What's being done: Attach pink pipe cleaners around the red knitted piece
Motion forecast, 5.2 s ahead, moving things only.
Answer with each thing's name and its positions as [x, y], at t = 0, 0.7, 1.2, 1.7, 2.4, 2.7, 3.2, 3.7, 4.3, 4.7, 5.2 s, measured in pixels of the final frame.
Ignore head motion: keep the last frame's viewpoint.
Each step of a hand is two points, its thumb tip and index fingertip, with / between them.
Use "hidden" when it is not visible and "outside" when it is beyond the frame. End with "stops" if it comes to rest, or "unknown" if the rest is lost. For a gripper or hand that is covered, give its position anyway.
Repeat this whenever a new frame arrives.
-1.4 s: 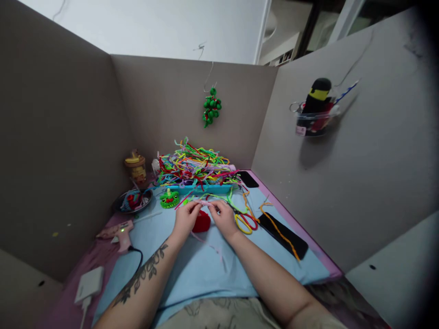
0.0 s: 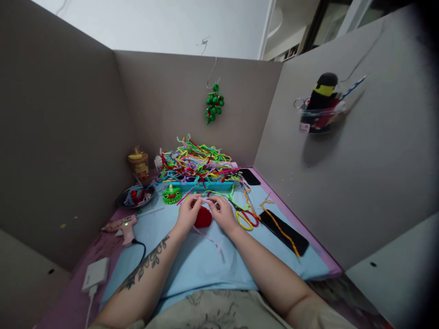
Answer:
left hand: [201, 199]/[202, 198] [203, 199]/[202, 195] [203, 200]/[203, 198] [203, 201]/[202, 201] [202, 200]/[196, 189] [202, 200]/[202, 198] [203, 200]/[204, 200] [201, 199]/[202, 197] [199, 198]/[194, 194] [203, 200]/[200, 193] [203, 199]/[203, 199]

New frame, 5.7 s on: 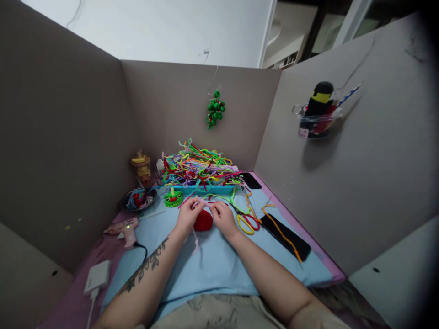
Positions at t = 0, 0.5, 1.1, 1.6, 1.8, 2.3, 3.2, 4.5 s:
right hand: [212, 207]/[209, 211] [211, 209]/[207, 212] [212, 207]/[209, 211] [214, 207]/[215, 210] [214, 208]/[216, 211] [212, 207]/[208, 210] [214, 206]/[215, 207] [210, 209]/[210, 200]

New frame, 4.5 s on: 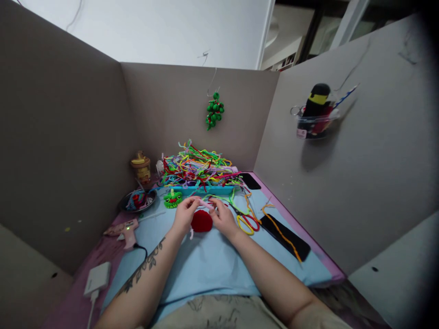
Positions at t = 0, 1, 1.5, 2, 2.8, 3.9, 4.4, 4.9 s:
right hand: [210, 210]/[209, 201] [212, 208]/[211, 211] [214, 209]/[213, 212] [210, 210]/[209, 205] [215, 206]/[213, 208] [215, 206]/[211, 207] [215, 206]/[213, 207] [215, 206]/[215, 206]

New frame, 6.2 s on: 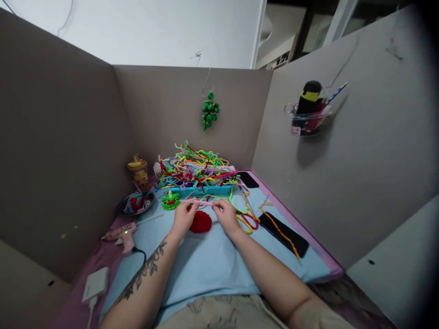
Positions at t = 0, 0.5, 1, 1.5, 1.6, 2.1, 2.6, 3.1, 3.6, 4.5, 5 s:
left hand: [199, 202]/[200, 203] [195, 201]/[199, 203] [197, 202]/[197, 201] [196, 202]/[197, 202] [195, 201]/[197, 204] [195, 201]/[199, 206] [194, 200]/[198, 202] [198, 202]/[199, 205] [196, 201]/[199, 205] [193, 200]/[196, 198] [189, 200]/[192, 198]

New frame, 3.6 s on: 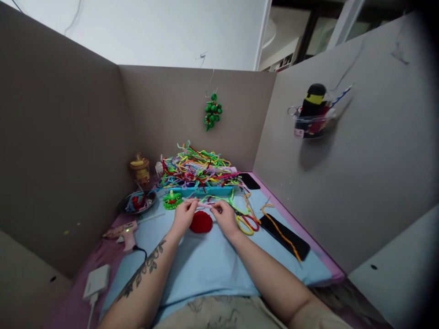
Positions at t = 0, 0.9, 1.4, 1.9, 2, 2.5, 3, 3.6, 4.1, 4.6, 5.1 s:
left hand: [197, 201]/[200, 205] [194, 200]/[197, 198] [190, 200]/[194, 198] [197, 202]/[197, 203] [197, 202]/[197, 202] [193, 199]/[196, 202] [191, 198]/[194, 201] [195, 199]/[196, 200] [190, 196]/[192, 204] [187, 195]/[189, 208] [189, 196]/[192, 209]

